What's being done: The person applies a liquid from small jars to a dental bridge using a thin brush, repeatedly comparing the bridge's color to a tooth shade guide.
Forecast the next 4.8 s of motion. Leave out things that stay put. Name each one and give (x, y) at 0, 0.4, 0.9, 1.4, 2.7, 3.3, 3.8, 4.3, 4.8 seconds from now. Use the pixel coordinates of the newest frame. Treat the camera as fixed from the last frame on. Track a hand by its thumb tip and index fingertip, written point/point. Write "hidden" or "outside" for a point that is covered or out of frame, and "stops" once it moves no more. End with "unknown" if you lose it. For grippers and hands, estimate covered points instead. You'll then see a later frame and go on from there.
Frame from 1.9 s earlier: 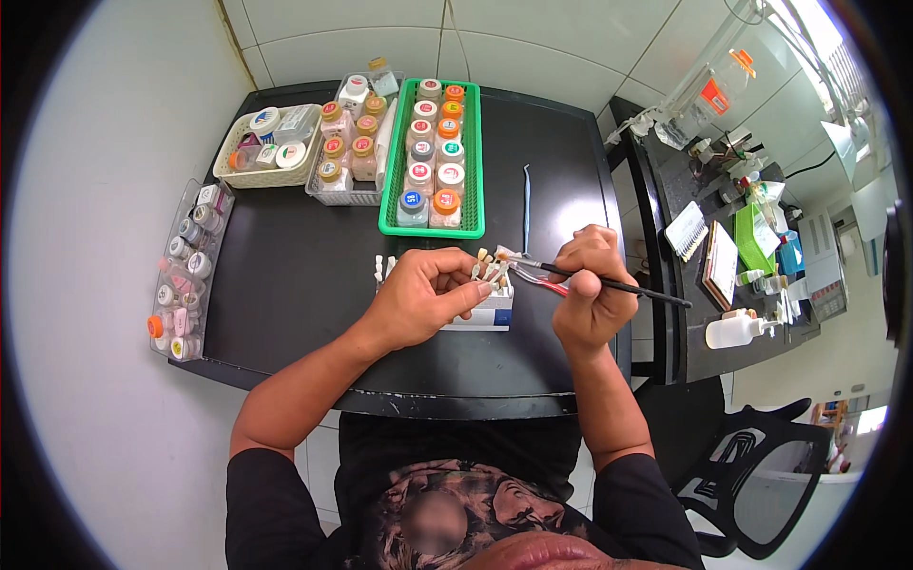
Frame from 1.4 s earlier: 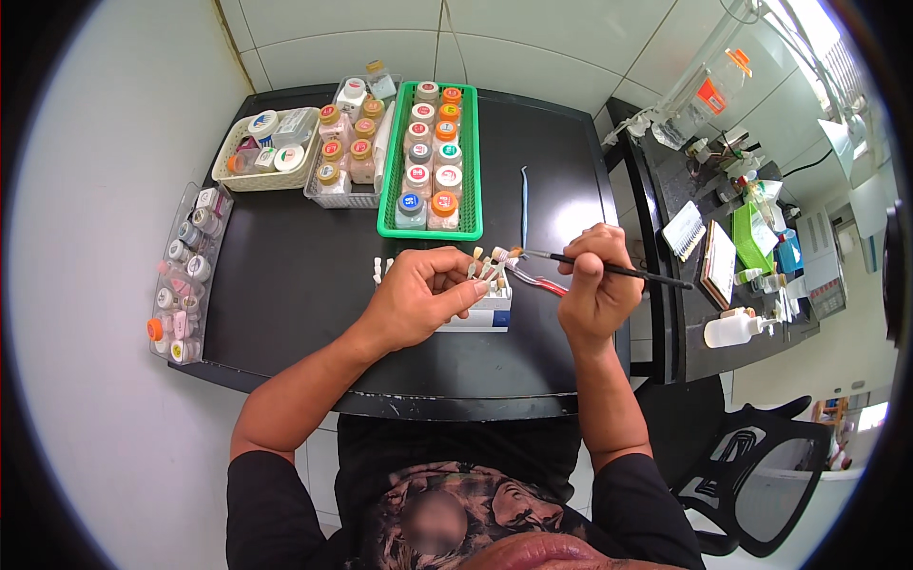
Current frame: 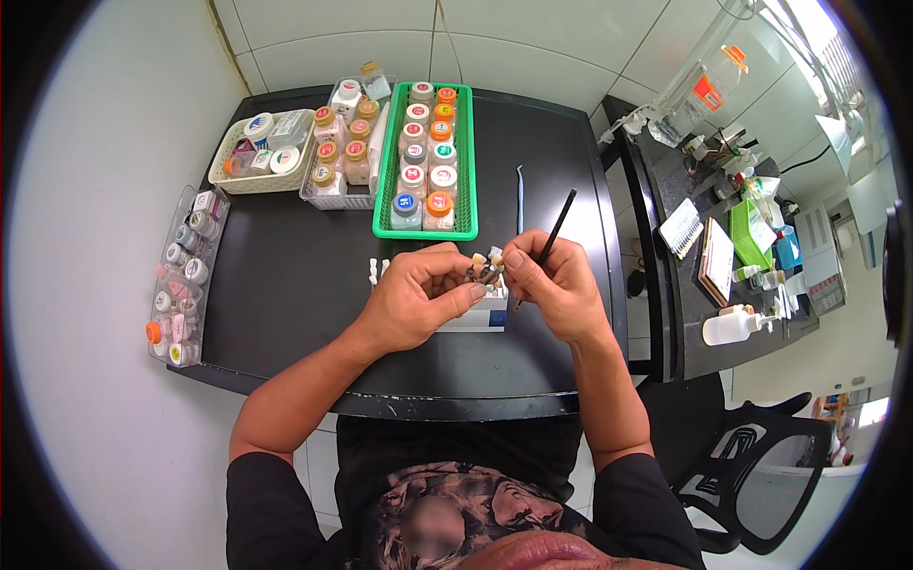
shade tab fan with three teeth: (484, 271) (486, 254) (495, 263) (498, 263) (488, 263) (493, 266) (494, 270) (484, 244) (482, 253)
left hand: (480, 290)/(487, 275) (476, 269)/(471, 248) (473, 271)/(478, 254) (474, 273)/(486, 251) (472, 277)/(478, 260) (470, 281)/(479, 260) (474, 284)/(480, 265) (461, 249)/(471, 229) (458, 262)/(468, 240)
right hand: (507, 249)/(501, 262) (511, 246)/(508, 235) (486, 277)/(496, 235) (491, 270)/(505, 253) (497, 264)/(507, 247) (507, 264)/(508, 248) (500, 269)/(505, 259) (502, 253)/(514, 213) (497, 258)/(503, 235)

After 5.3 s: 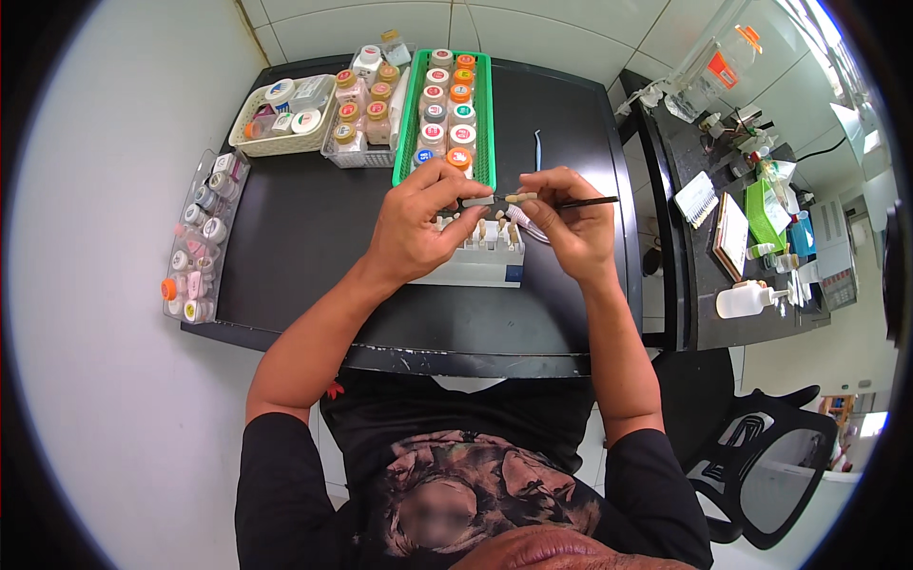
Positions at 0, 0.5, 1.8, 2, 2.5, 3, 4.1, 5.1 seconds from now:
thin black-handled brush: (573, 204) (574, 194) hidden hidden (518, 224) (514, 216) hidden (579, 242)
shade tab fan with three teeth: (499, 199) (506, 200) (490, 225) (491, 226) hidden hidden hidden hidden
shade tab fan with two teeth: hidden hidden hidden hidden hidden hidden (523, 190) (514, 213)
left hand: (477, 210)/(487, 187) (476, 233)/(481, 181) (422, 287)/(384, 189) (421, 285)/(384, 189) (423, 284)/(386, 191) (422, 286)/(386, 193) (423, 291)/(387, 194) (488, 221)/(500, 199)
right hand: (517, 205)/(520, 183) (528, 186)/(529, 174) (499, 210)/(495, 196) (502, 211)/(495, 197) (508, 221)/(490, 206) (504, 241)/(509, 223) (519, 197)/(524, 193) (514, 223)/(528, 202)

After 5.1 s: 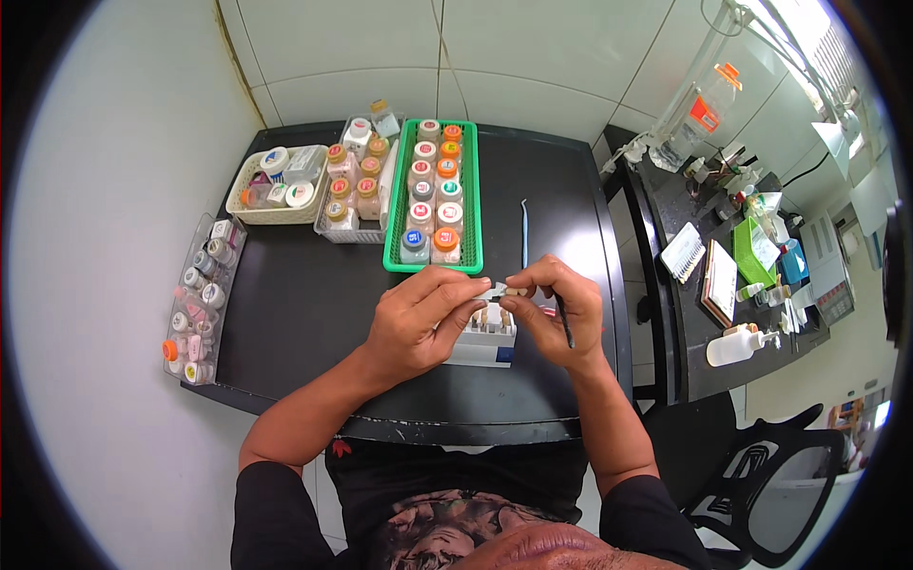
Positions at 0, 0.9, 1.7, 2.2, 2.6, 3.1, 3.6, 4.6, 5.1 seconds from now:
thin black-handled brush: (564, 316) (547, 326) (542, 311) (608, 300) (589, 302) (588, 302) (594, 292) (591, 319) (594, 317)
shade tab fan with two teeth: (499, 292) (489, 297) (489, 291) (479, 281) (486, 291) (485, 292) (486, 290) (472, 298) (469, 296)
right hand: (500, 300)/(513, 280) (503, 296)/(510, 285) (512, 289)/(518, 276) (578, 295)/(574, 278) (538, 287)/(546, 284) (550, 284)/(553, 285) (558, 273)/(558, 276) (569, 321)/(560, 296) (580, 321)/(565, 293)

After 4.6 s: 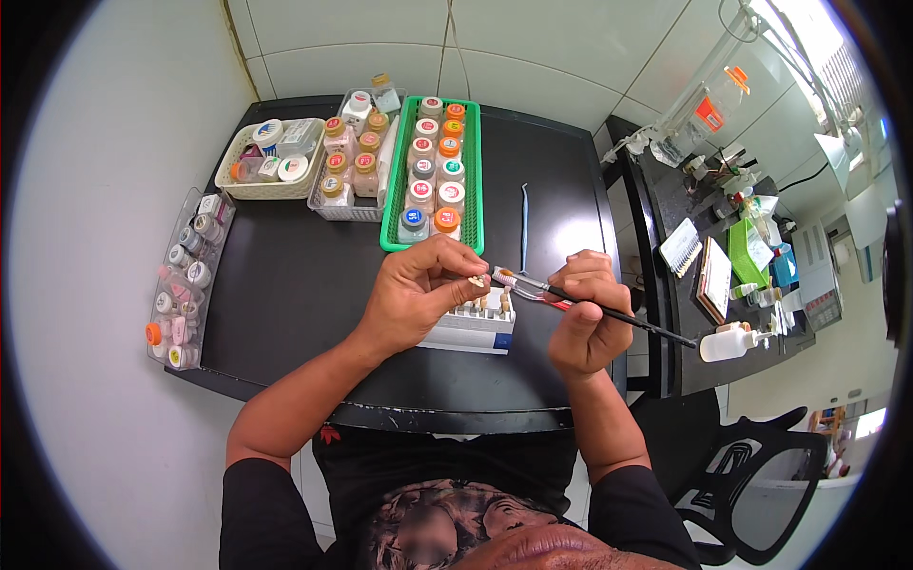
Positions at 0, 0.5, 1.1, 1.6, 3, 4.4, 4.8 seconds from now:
thin black-handled brush: (601, 308) (604, 306) (605, 305) (606, 303) (615, 303) (590, 277) (603, 283)
right hand: (581, 309)/(569, 283) (591, 309)/(574, 280) (592, 309)/(576, 280) (600, 308)/(580, 281) (588, 285)/(576, 272) (557, 257)/(558, 268) (571, 262)/(564, 275)

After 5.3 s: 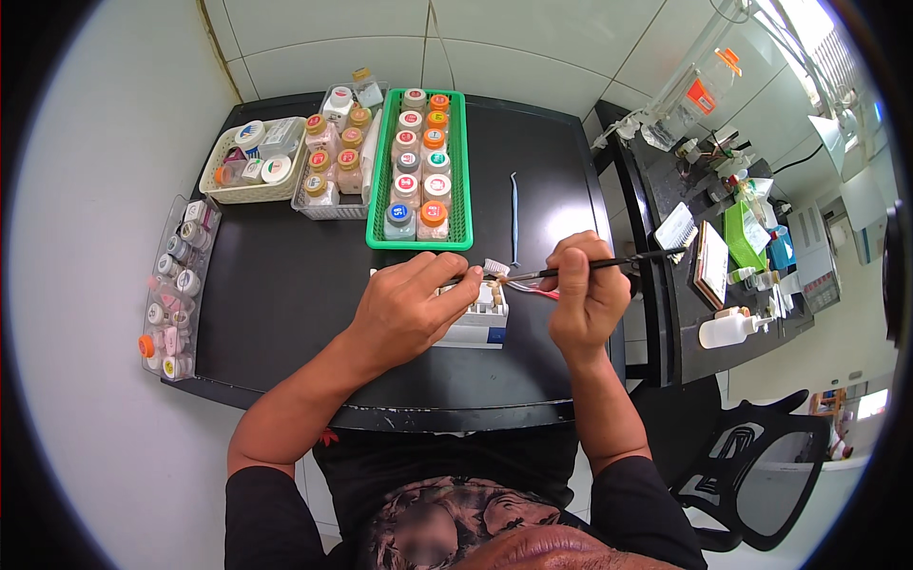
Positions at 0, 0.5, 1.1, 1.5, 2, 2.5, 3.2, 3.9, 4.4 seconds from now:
thin black-handled brush: (593, 265) (587, 275) (590, 267) (597, 265) (588, 261) (592, 264) (594, 259) (619, 253) (597, 296)
left hand: (462, 290)/(479, 269) (465, 294)/(483, 274) (464, 295)/(484, 273) (463, 292)/(484, 270) (464, 294)/(486, 272) (466, 297)/(488, 278) (464, 296)/(489, 275) (475, 283)/(479, 266) (461, 257)/(477, 260)
right hand: (558, 250)/(549, 262) (559, 254)/(551, 271) (558, 249)/(548, 266) (572, 246)/(556, 261) (577, 247)/(557, 263) (569, 250)/(555, 264) (576, 239)/(564, 254) (613, 234)/(590, 241) (566, 290)/(561, 268)

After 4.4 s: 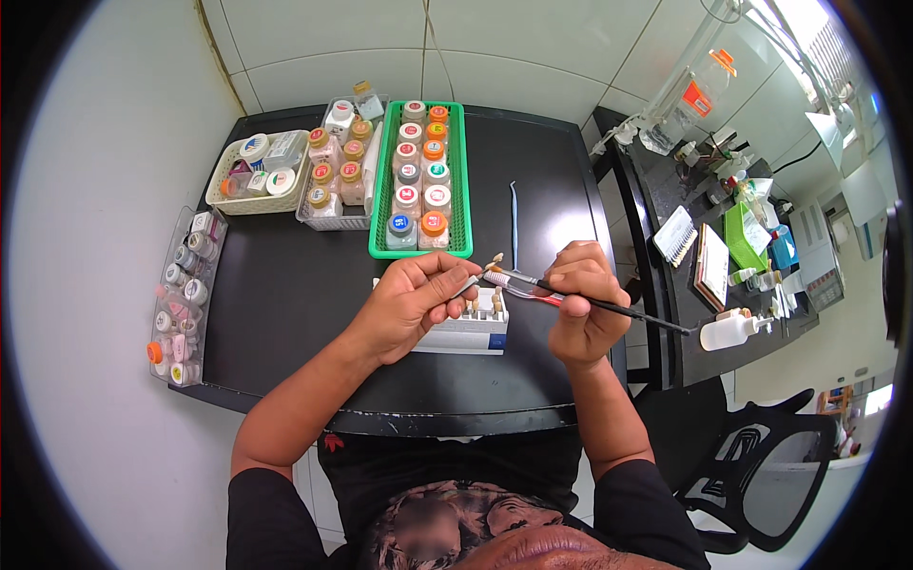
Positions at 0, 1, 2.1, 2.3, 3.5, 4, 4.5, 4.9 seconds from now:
thin black-handled brush: (592, 301) (595, 272) (521, 317) (517, 317) hidden (572, 257) hidden hidden
shade tab fan with two teeth: (479, 275) (478, 277) (489, 289) (487, 285) (492, 270) (508, 273) (495, 288) (491, 292)
left hand: (460, 266)/(476, 268) (463, 268)/(472, 267) (477, 296)/(474, 277) (476, 291)/(475, 275) (472, 279)/(469, 265) (462, 338)/(494, 255) (455, 343)/(487, 253) (455, 343)/(486, 252)
right hand: (561, 295)/(557, 274) (574, 253)/(567, 244) (497, 293)/(492, 275) (497, 287)/(495, 269) (507, 272)/(511, 254) (521, 251)/(530, 240) (496, 271)/(503, 264) (493, 273)/(498, 265)

